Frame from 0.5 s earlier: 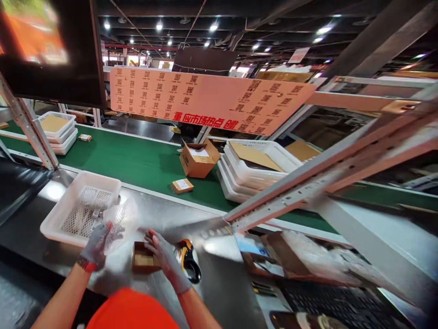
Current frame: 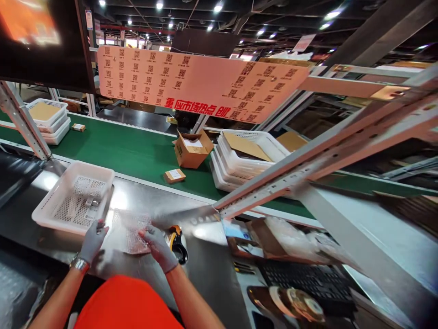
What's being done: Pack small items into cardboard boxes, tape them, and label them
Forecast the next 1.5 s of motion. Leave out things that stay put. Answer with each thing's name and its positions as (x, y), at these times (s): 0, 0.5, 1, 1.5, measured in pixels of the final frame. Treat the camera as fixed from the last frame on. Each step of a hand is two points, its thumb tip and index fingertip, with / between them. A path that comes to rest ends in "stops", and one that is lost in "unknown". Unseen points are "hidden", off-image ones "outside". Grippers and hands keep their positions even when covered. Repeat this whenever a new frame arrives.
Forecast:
clear bubble wrap bag: (135, 232) (108, 235) (59, 223) (62, 216)
small packaged item: (92, 202) (92, 202) (92, 193) (92, 185)
left hand: (110, 225)/(106, 225) (96, 229)/(98, 235) (33, 228)/(38, 230) (41, 220)/(46, 222)
right hand: (139, 232)/(140, 235) (112, 234)/(120, 232) (91, 208)/(91, 196) (90, 188)/(93, 186)

